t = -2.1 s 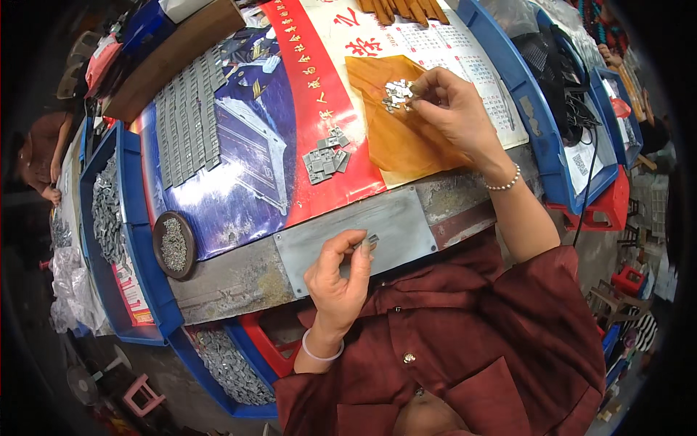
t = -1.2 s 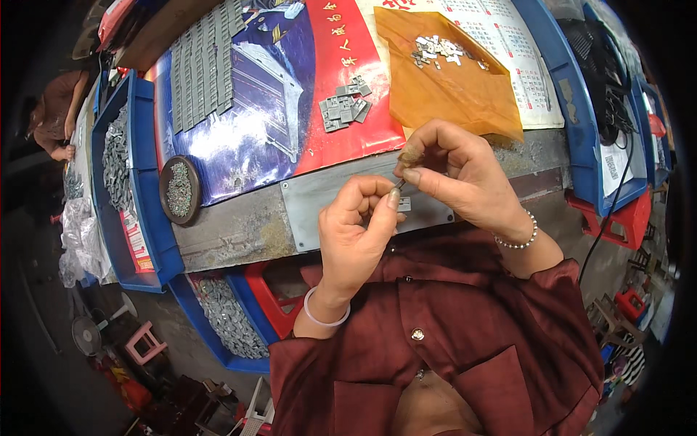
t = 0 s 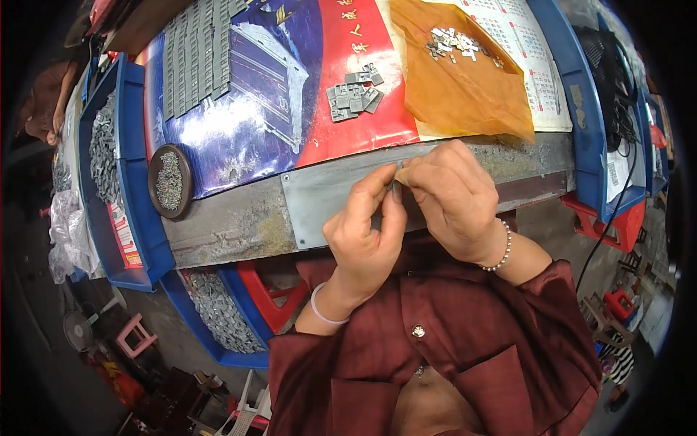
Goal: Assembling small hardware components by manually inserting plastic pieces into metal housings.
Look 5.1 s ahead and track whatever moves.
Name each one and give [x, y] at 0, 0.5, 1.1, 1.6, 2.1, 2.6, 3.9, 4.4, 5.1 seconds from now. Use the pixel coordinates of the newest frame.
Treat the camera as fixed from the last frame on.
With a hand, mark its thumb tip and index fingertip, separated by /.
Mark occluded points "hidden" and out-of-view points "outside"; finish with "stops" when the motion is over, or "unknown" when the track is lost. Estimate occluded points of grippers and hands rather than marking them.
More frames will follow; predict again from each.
grey rectangular housing: [395, 185] [404, 192] [407, 192] [399, 192] [388, 192] [372, 193] [254, 6] hidden hidden
left hand: [391, 190]/[386, 167] [396, 194]/[393, 173] [396, 197]/[394, 182] [398, 194]/[393, 178] [389, 203]/[374, 171] [373, 200]/[356, 164] [315, 196]/[285, 175] [303, 189]/[286, 169] [312, 179]/[296, 158]
right hand: [414, 180]/[412, 174] [411, 171]/[414, 155] [417, 184]/[414, 169] [410, 187]/[412, 171] [399, 189]/[401, 166] [403, 191]/[393, 173] [259, 8]/outside [357, 101]/[340, 78] [364, 131]/[344, 114]

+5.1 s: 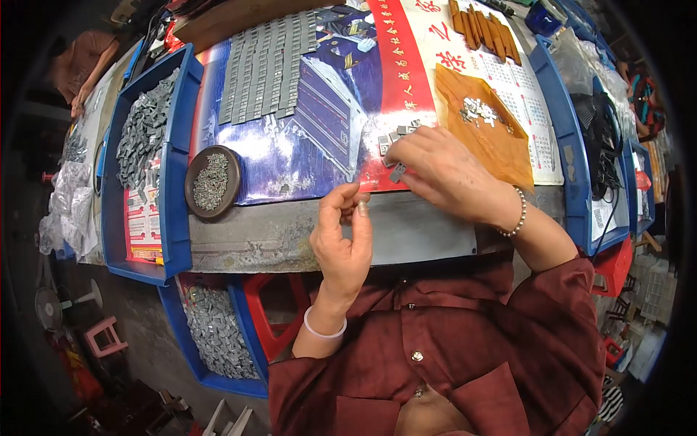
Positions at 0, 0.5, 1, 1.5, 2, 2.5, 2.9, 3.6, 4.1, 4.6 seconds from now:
grey rectangular housing: [397, 172] hidden hidden hidden hidden hidden [420, 216] [431, 222] [432, 218] [440, 225]
left hand: [361, 206]/[350, 186] [363, 204]/[358, 188] [382, 184]/[385, 163] [390, 180]/[394, 173] [388, 179]/[391, 172] [392, 177]/[393, 173] [408, 224]/[408, 223] [423, 231]/[423, 218] [425, 226]/[428, 213] [429, 232]/[433, 218]
right hand: [411, 173]/[399, 156] [394, 184]/[394, 177] [409, 158]/[391, 142] [464, 205]/[457, 194] [461, 222]/[458, 213] [439, 189]/[439, 178] [432, 213]/[429, 193] [472, 201]/[474, 184] [486, 190]/[488, 171] [527, 131]/[525, 118]

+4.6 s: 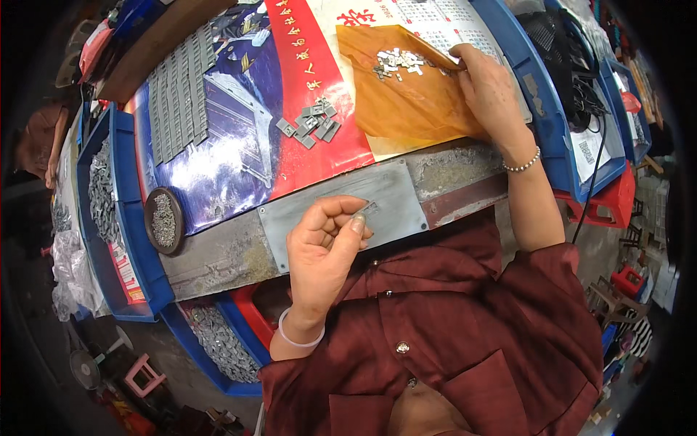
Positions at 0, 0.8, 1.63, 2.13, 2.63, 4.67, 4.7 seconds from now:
grey rectangular housing: [367, 209] [368, 215] [381, 216] [378, 220] [380, 218] stops
left hand: [356, 220]/[358, 203] [361, 221]/[357, 198] [377, 223]/[382, 202] [376, 225]/[380, 207] [378, 221]/[382, 203] stops
right hand: [467, 68]/[460, 53] [383, 203]/[373, 193] [432, 77]/[425, 66] [417, 77]/[412, 70] [410, 75]/[411, 71] stops

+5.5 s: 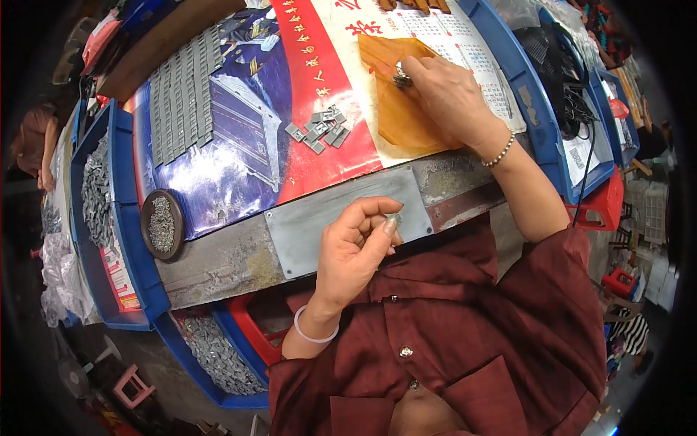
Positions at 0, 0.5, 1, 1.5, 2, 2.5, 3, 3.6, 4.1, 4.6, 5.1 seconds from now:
grey rectangular housing: [393, 218] [391, 215] [387, 207] [387, 231] [385, 219] [376, 212] [365, 209] [365, 210] [373, 216] [375, 206] [376, 204]
small shiny silver insert: hidden [413, 142] [390, 201] [392, 214] [382, 199] [377, 208] hidden hidden hidden hidden hidden
left hand: [390, 223]/[396, 206] [386, 220]/[389, 200] [381, 208]/[378, 199] [383, 219]/[384, 220] [376, 212]/[377, 204] [365, 216]/[354, 184] [360, 216]/[343, 189] [357, 218]/[345, 201] [368, 219]/[357, 196] [374, 212]/[371, 191] [371, 210]/[368, 191]
right hand: [416, 82]/[419, 74] [417, 138]/[413, 114] [397, 196]/[385, 170] [401, 206]/[385, 192] [392, 195]/[386, 182] [391, 205]/[381, 179] [380, 203]/[369, 182] [380, 205]/[374, 186] [381, 209]/[382, 196] [384, 199]/[374, 177] [389, 198]/[381, 181]

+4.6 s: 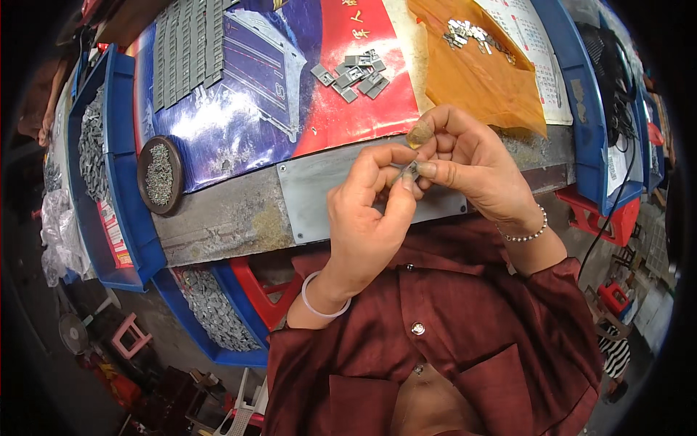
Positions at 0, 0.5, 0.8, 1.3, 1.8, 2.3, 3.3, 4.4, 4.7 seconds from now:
grey rectangular housing: [411, 172] [412, 170] [411, 171] [405, 180] [399, 193] [402, 190] [393, 187] hidden hidden
left hand: [408, 179]/[408, 154] [405, 177]/[404, 154] [401, 177]/[400, 154] [406, 186]/[398, 156] [401, 200]/[383, 163] [396, 202]/[380, 161] [389, 194]/[383, 162] [352, 212]/[335, 155] [276, 194]/[252, 146]
right hand: [424, 167]/[415, 139] [430, 167]/[423, 145] [425, 167]/[420, 147] [423, 172]/[420, 154] [413, 184]/[414, 167] [415, 192]/[410, 170] [409, 186]/[404, 167] [363, 233]/[329, 213] [299, 150]/[270, 138]

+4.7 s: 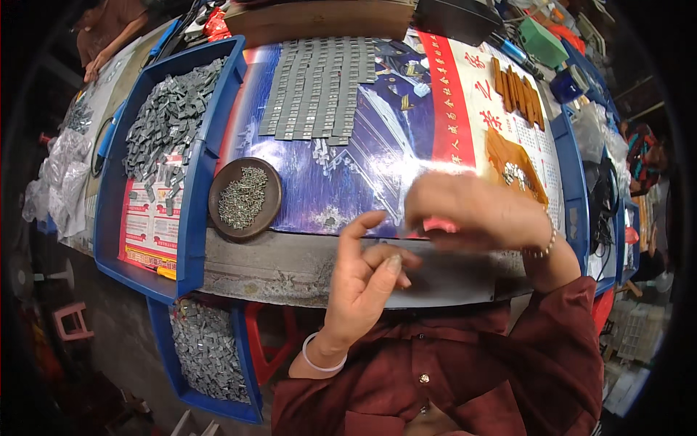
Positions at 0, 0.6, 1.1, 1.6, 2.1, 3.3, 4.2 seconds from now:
grey rectangular housing: [431, 181] [431, 181] [431, 181] [431, 220] [429, 265] [455, 286] [454, 278]
left hand: [396, 260]/[380, 216] [377, 258]/[353, 230] [376, 257]/[356, 231] [369, 251]/[366, 233] [415, 265]/[405, 233] [453, 280]/[449, 260] [454, 276]/[456, 264]
right hand: [432, 234]/[421, 219] [381, 91]/[381, 82] [402, 92]/[405, 85] [431, 183]/[432, 173] [443, 275]/[429, 245] [519, 243]/[521, 233] [510, 194]/[508, 185]

